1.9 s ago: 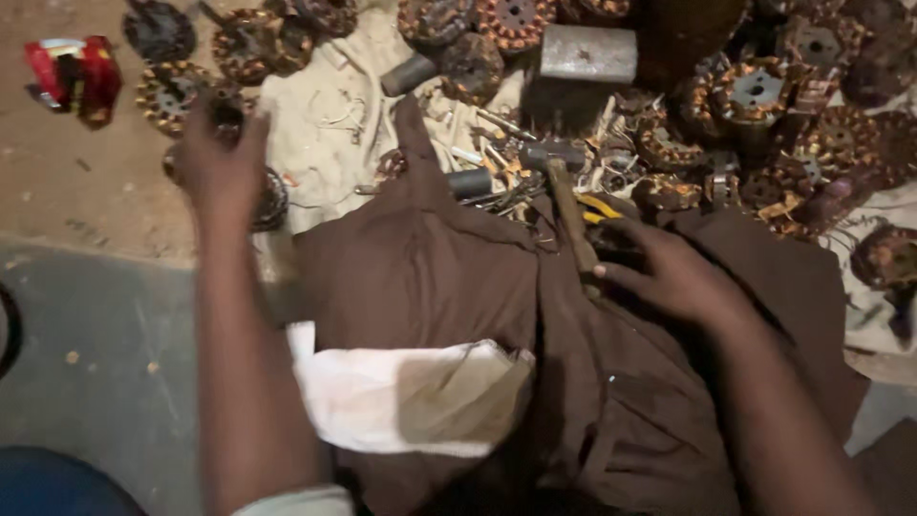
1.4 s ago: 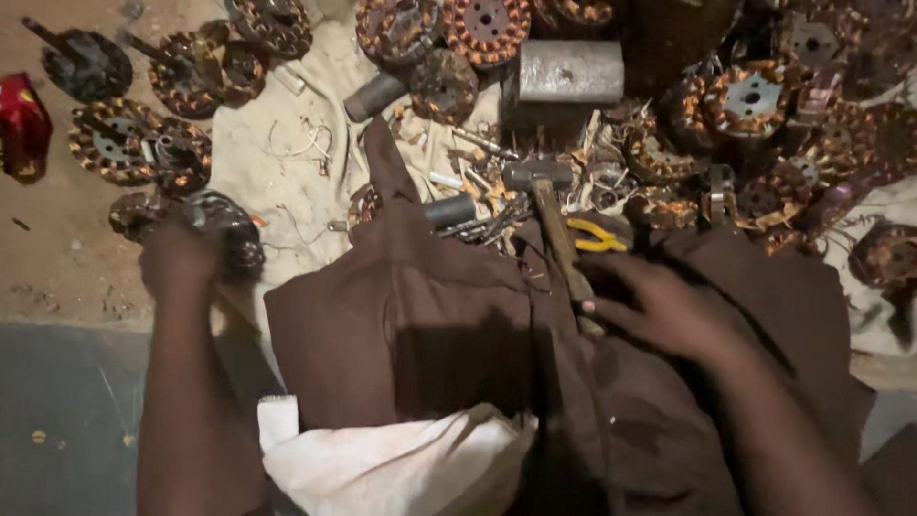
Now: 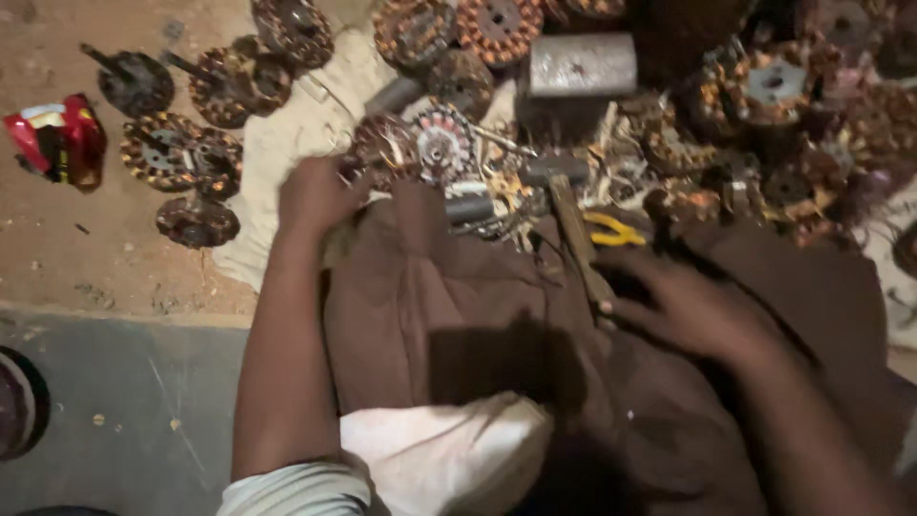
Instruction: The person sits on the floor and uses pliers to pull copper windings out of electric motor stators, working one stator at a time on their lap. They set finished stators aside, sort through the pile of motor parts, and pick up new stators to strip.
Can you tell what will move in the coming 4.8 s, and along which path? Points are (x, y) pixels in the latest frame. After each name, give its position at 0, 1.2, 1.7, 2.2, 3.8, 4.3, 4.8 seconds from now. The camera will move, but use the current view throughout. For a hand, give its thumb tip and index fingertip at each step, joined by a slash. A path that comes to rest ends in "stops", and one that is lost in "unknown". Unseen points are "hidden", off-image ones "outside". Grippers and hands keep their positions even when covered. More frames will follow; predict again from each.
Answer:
blue-edged stator with shaft: (292, 29) (305, 48) (323, 132) (290, 152) stops
small brown stator with shaft: (213, 162) (213, 162) (213, 162) (213, 162) (213, 162) (258, 175) (266, 164)
reddish copper stator: (384, 148) (393, 185) stops
large copper stator with shaft: hidden outside outside outside outside (429, 148) (429, 148)
large copper stator with shaft: hidden outside outside outside outside outside (349, 13)
left hand: (364, 183)/(348, 173) (306, 38)/(278, 51) (349, 194)/(324, 149) outside (378, 315)/(333, 250) (251, 161)/(206, 173) (279, 160)/(246, 170)
right hand: (607, 311)/(601, 258) (620, 323)/(622, 290) (613, 333)/(606, 287) (637, 343)/(624, 315) outside unknown

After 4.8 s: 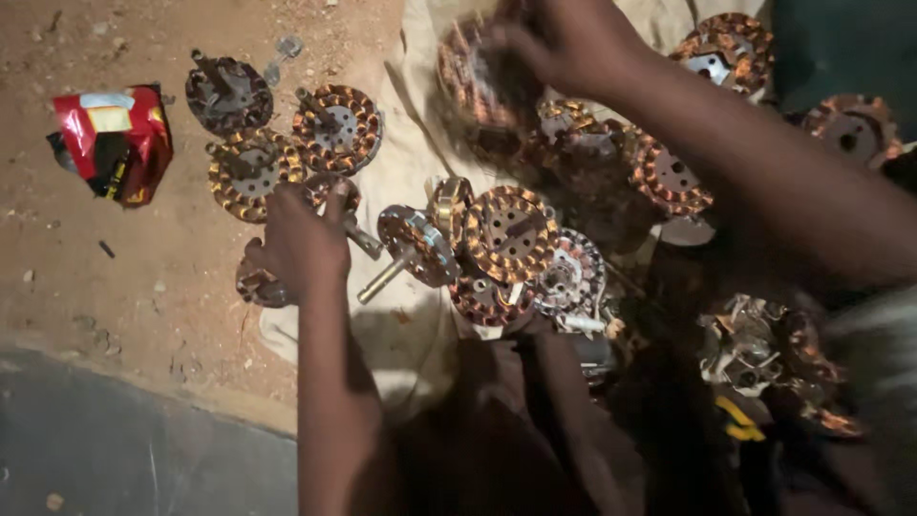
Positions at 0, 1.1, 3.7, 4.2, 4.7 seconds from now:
dark stator with shaft: (229, 96) (229, 96) (294, 120) hidden hidden
dark brown stator with shaft: (262, 274) (325, 283) hidden hidden hidden
left hand: (338, 196)/(297, 196) (353, 281)/(314, 288) (238, 87)/(206, 80) (543, 276)/(506, 181) (410, 243)/(357, 159)
right hand: (493, 68)/(498, 54) (334, 118)/(327, 85) unknown

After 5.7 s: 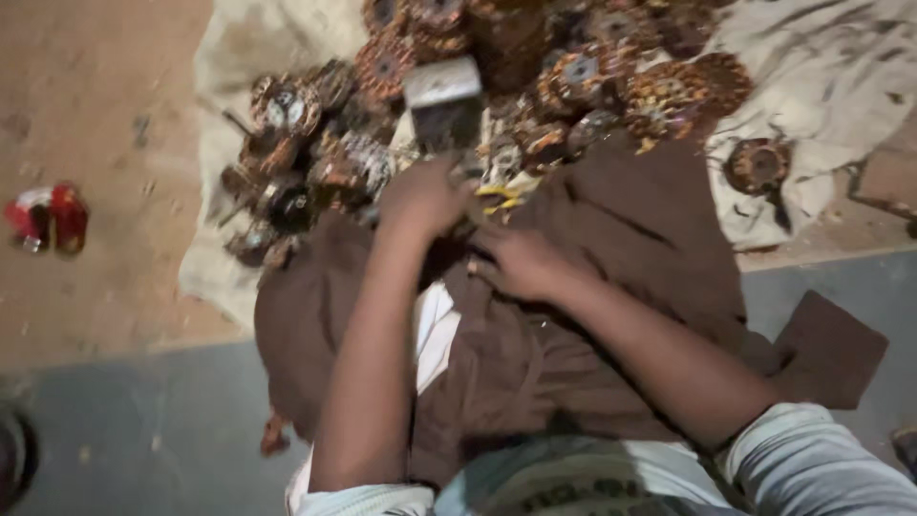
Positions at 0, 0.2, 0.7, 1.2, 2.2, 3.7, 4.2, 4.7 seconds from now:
yellow-handled pliers: (499, 195) (499, 195) (499, 195) (499, 195) (499, 195) (499, 195) (499, 195) (502, 166)
copper stator with hexagonal centre: hidden hidden hidden hidden hidden hidden (402, 177) (429, 208)
left hand: (467, 191)/(455, 168) (448, 195)/(434, 174) (452, 197)/(442, 186) (473, 205)/(461, 196) (465, 213)/(451, 200) unknown
right hand: (476, 270)/(472, 244) (483, 273)/(473, 255) (557, 75)/(576, 43) (527, 53)/(547, 3) (526, 28)/outside (546, 93)/(583, 43) (516, 56)/(555, 8) (482, 216)/(484, 194)

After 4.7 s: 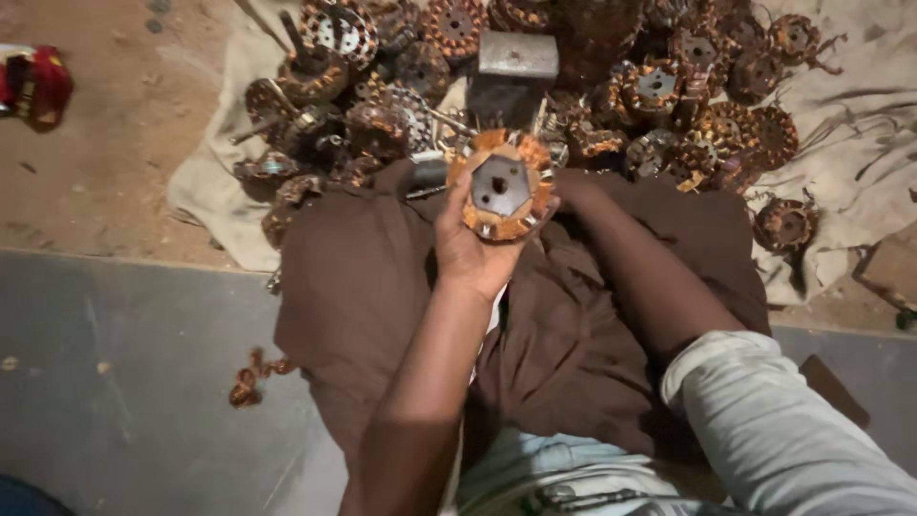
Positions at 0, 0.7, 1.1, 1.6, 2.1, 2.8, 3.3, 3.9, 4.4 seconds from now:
yellow-handled pliers: (561, 166) (600, 113) (627, 128) (558, 187) (587, 110) (525, 150) (521, 167) (527, 142) (517, 150)
copper stator with hexagonal centre: (500, 185) (475, 233) (593, 78) (483, 193) (455, 161) (464, 157) (463, 153) (472, 158) (470, 163)
left hand: (464, 181)/(486, 153) (444, 235)/(474, 197) (560, 62)/(585, 5) (445, 194)/(459, 147) (415, 160)/(438, 127) (460, 159)/(432, 110) (457, 160)/(426, 103) (469, 161)/(435, 99) (471, 158)/(439, 104)
right hand: (521, 210)/(525, 188) (602, 147)/(603, 114) (571, 125)/(557, 122) (563, 205)/(564, 176) (579, 151)/(554, 123) (540, 190)/(537, 154) (519, 184)/(531, 182) (542, 169)/(555, 149) (536, 176)/(543, 154)

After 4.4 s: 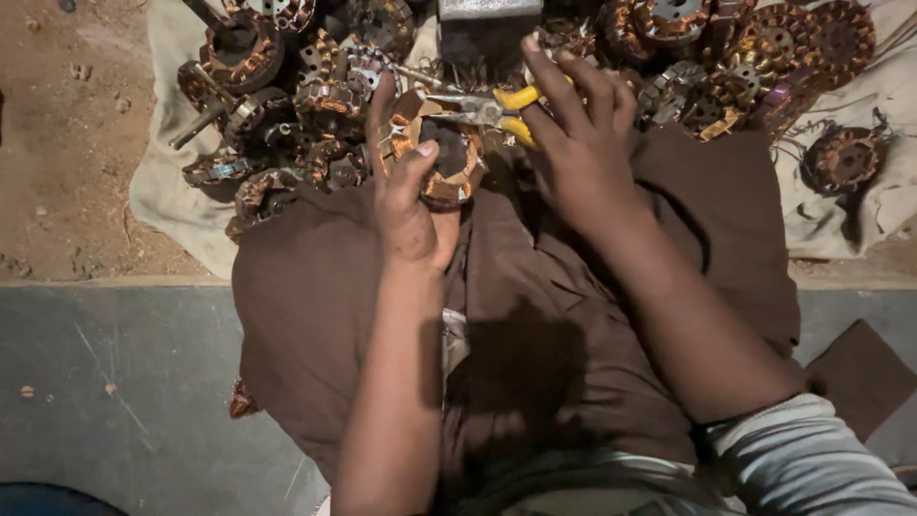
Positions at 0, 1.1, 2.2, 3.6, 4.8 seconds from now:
yellow-handled pliers: (500, 112) (586, 78) (537, 148) stops
small stator with bearing: hidden hidden hidden (209, 90) (517, 232)
left hand: (430, 150)/(388, 74) (367, 133)/(392, 88) (356, 120)/(372, 90) (288, 130)/(241, 75) (507, 212)/(481, 184)
right hand: (526, 142)/(531, 116) (554, 114)/(567, 78) (492, 243)/(490, 196) (455, 184)/(442, 178) unknown

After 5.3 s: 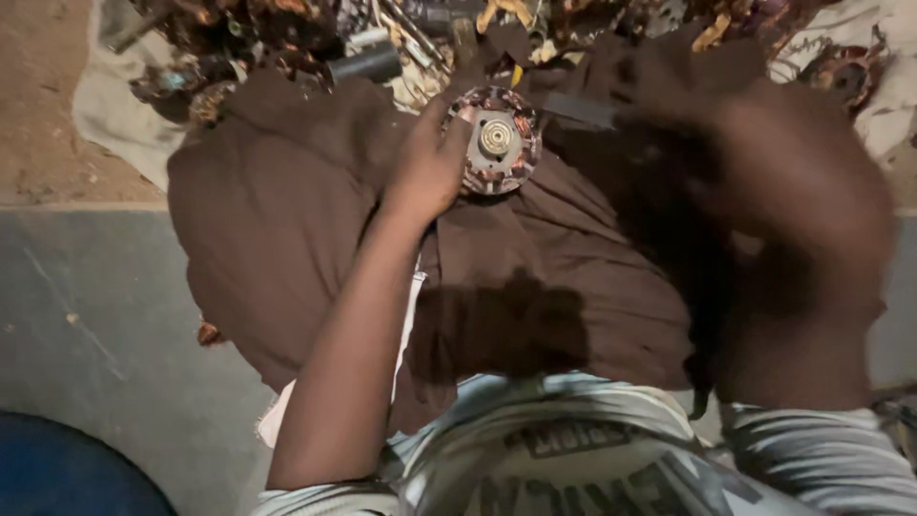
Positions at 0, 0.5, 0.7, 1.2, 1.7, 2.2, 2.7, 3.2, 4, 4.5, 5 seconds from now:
T-handle bearing puller: (580, 110) (583, 127) (581, 139) (594, 136) (589, 78) (569, 84) (573, 90) (586, 101) (579, 101) (565, 83) (567, 88)
small stator with bearing: (494, 139) (511, 166) (516, 165) (519, 160) (512, 140) (513, 138) (513, 138) (521, 142) (520, 139) (514, 136) (513, 133)
left hand: (462, 112)/(454, 89) (507, 122)/(504, 94) (544, 205)/(541, 97) (532, 187)/(529, 107) (536, 162)/(518, 85) (532, 161)/(514, 75) (534, 164)/(520, 85) (538, 170)/(524, 79) (536, 170)/(532, 89) (536, 160)/(518, 82) (537, 159)/(526, 70)
right hand: (696, 172)/(649, 114) (684, 161)/(680, 161) (629, 157)/(613, 139) (637, 168)/(637, 71) (662, 111)/(653, 30) (610, 84)/(614, 56) (575, 83)/(589, 57) (590, 85)/(614, 66) (580, 88)/(629, 53) (597, 97)/(624, 33) (595, 86)/(589, 47)

